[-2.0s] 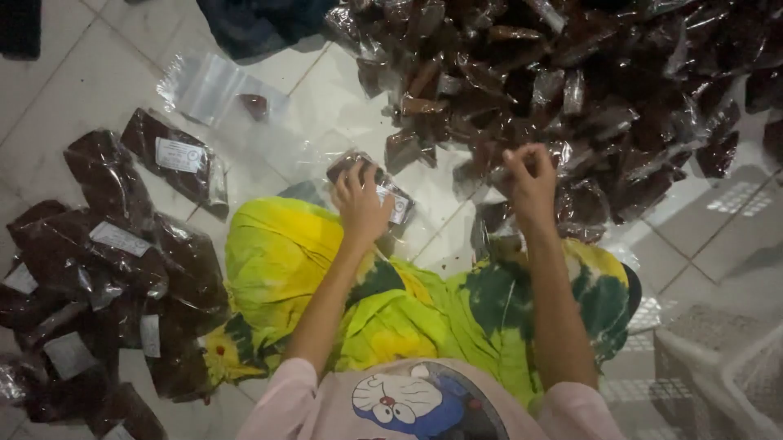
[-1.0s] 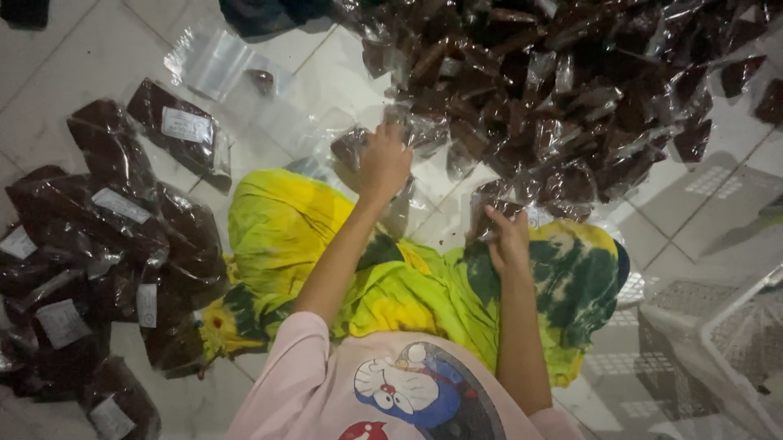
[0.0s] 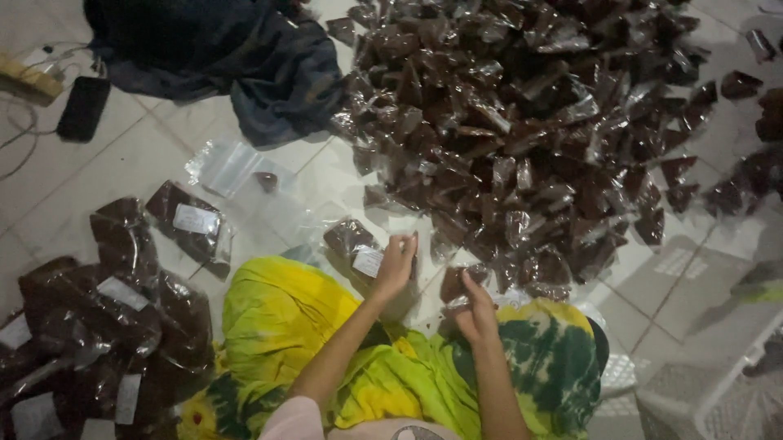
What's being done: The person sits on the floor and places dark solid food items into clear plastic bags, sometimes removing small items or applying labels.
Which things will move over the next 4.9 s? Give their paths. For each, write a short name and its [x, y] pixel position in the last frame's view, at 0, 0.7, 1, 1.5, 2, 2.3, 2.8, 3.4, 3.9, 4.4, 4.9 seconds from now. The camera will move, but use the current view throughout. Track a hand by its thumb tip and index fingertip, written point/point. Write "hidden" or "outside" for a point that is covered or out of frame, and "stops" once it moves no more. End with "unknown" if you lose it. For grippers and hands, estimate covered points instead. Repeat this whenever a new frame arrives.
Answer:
labeled clear bag of brown wedges: [356, 251] [356, 251] [360, 244] [364, 246] [371, 261] [376, 263] [365, 261] [354, 268] [352, 264] [345, 273] [349, 267]
wrapped brown wedge: [460, 285] [427, 278] [427, 279] [407, 299] [403, 307] [413, 302] [412, 298] hidden hidden hidden hidden
left hand: [416, 234]/[409, 235] [395, 281]/[394, 254] [399, 290]/[396, 275] [391, 282]/[387, 278] [397, 301]/[395, 298] [400, 301]/[398, 299] [398, 294]/[397, 293] [401, 310]/[385, 314] [383, 306]/[378, 309] [416, 327]/[406, 339] [412, 290]/[403, 296]
right hand: [466, 275]/[462, 270] [413, 285]/[440, 252] [418, 287]/[434, 262] [400, 315]/[394, 283] [390, 316]/[385, 297] [407, 283]/[409, 276] [422, 283]/[417, 279] [411, 296]/[411, 286] [408, 301]/[408, 291] [387, 312]/[385, 300] [394, 337]/[391, 308]

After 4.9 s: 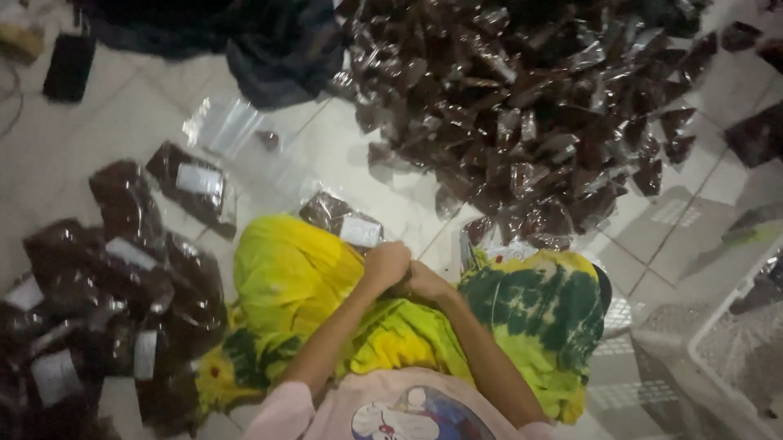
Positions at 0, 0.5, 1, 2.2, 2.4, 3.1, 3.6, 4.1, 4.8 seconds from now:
labeled clear bag of brown wedges: [346, 227] [348, 224] [378, 232] [402, 314] [411, 317] [429, 324] [449, 298] [449, 294] [439, 305]
left hand: [406, 253]/[398, 260] [386, 240]/[383, 233] [408, 264]/[403, 230] [414, 316]/[417, 297] [426, 327]/[430, 296] [417, 305]/[410, 315] [444, 314]/[447, 288] [442, 285]/[442, 282] [447, 290]/[441, 294]
right hand: [390, 298]/[386, 272] [386, 263]/[388, 254] [414, 247]/[417, 243] [535, 277]/[528, 287] [466, 315]/[508, 266] [463, 308]/[456, 327] [434, 313]/[436, 305] [456, 283]/[468, 276] [449, 299]/[450, 290]

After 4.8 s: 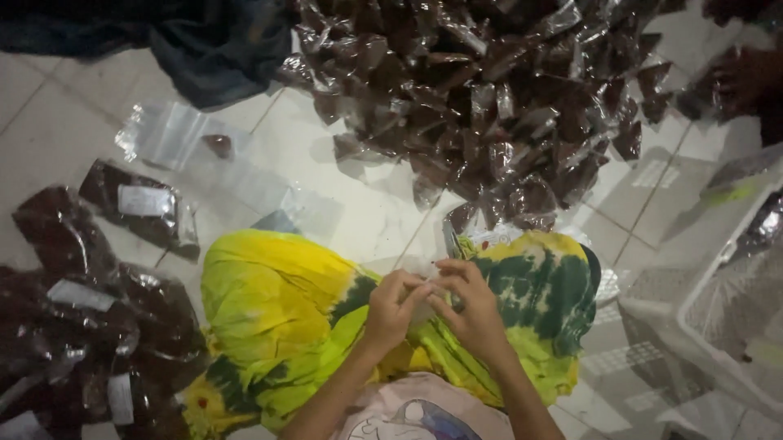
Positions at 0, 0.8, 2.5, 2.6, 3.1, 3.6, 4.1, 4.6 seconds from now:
labeled clear bag of brown wedges: [422, 293] [428, 306] [437, 297] [426, 292] [82, 321] [23, 380] stops
small metal stapler: [451, 238] [456, 255] [502, 255] [503, 252] [458, 265] [442, 267] [450, 233] hidden
clear plastic bag: hidden hidden hidden hidden [269, 243] [269, 243] [282, 225] [278, 212]
left hand: [428, 289]/[422, 293] [451, 319]/[443, 296] [463, 320]/[443, 265] [443, 306]/[420, 262] [88, 393]/[95, 354] [372, 256]/[358, 234] [365, 251]/[351, 225] [369, 245]/[353, 223]
right hand: [430, 299]/[430, 289] [451, 262]/[464, 260] [526, 230]/[497, 252] [508, 230]/[497, 251] [446, 249]/[447, 256] [437, 249]/[439, 260] [422, 233]/[444, 217] [346, 151]/[340, 129]

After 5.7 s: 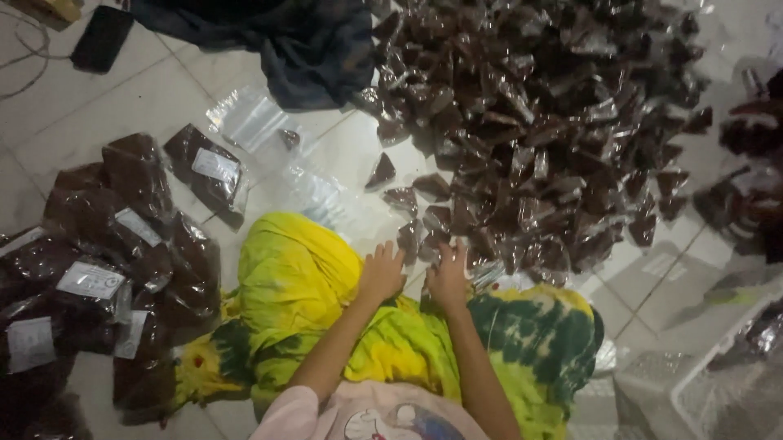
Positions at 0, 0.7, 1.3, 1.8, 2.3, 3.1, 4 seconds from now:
wrapped brown wedge: [410, 238] [409, 243] [415, 252] [401, 249] [404, 254] [406, 257] [399, 260]
wrapped brown wedge: [433, 249] [432, 259] [446, 262] [449, 258] [424, 267] [423, 270] [447, 263]
left hand: [404, 277]/[400, 256] [398, 251]/[405, 226] [405, 244]/[401, 235] [392, 237]/[396, 237] [422, 258]/[408, 242] [418, 260]/[403, 248] [394, 242]/[392, 250]
right hand: [429, 271]/[441, 246] [420, 277]/[440, 251] [444, 248]/[453, 245] [438, 257]/[454, 237] [407, 271]/[413, 260] [417, 270]/[420, 260] [468, 245]/[455, 241]

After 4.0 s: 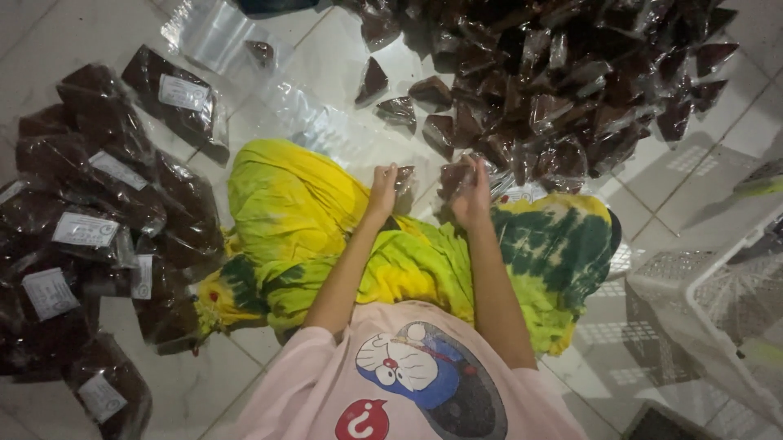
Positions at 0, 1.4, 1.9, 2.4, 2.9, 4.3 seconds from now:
clear plastic bag: [349, 141] [357, 143] [351, 133] [335, 111] [360, 141] [366, 138]
wrapped brown wedge: [455, 180] [443, 178] [443, 176] [444, 179] [437, 181] [426, 172]
left hand: [395, 162]/[395, 171] [401, 179]/[392, 174] [397, 158]/[389, 163] [360, 86]/[352, 109] [407, 185]/[397, 173] [395, 177]/[394, 173]
right hand: [478, 157]/[463, 154] [425, 174]/[453, 156] [425, 173]/[451, 155] [425, 173]/[452, 157] [418, 184]/[448, 155] [416, 189]/[424, 160]

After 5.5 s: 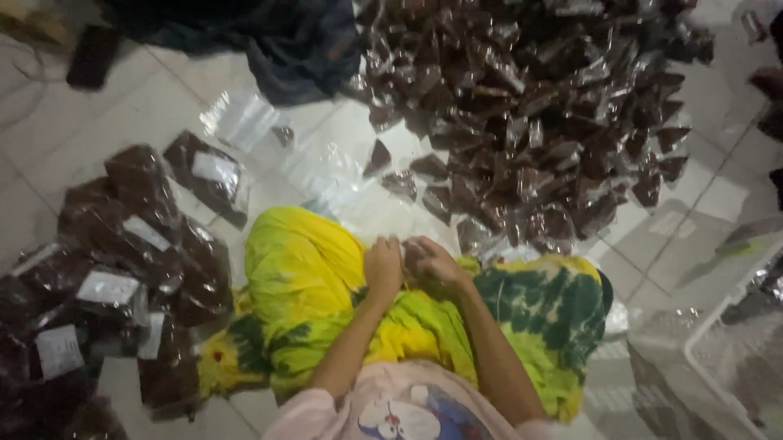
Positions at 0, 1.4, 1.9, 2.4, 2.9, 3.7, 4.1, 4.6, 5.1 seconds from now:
clear plastic bag: [373, 220] [371, 214] [370, 222] [369, 209] [378, 230] [382, 223] [391, 231] [382, 222] [386, 220]
wrapped brown wedge: [437, 202] [437, 202] [434, 202] [447, 219] [442, 233] [427, 262] [422, 254] [408, 242] [404, 222]
left hand: [395, 247]/[396, 249] [403, 251]/[401, 218] [401, 259]/[399, 228] [422, 226]/[407, 206] [400, 190]/[397, 188] [401, 238]/[402, 214] [430, 270]/[427, 236] [407, 256]/[406, 220] [418, 242]/[402, 225]
right hand: [414, 276]/[403, 242] [400, 243]/[400, 239] [425, 196]/[449, 192] [435, 225]/[444, 212] [461, 226]/[456, 220] [422, 272]/[422, 255] [417, 256]/[434, 242] [418, 255]/[419, 239] [437, 239]/[442, 240]

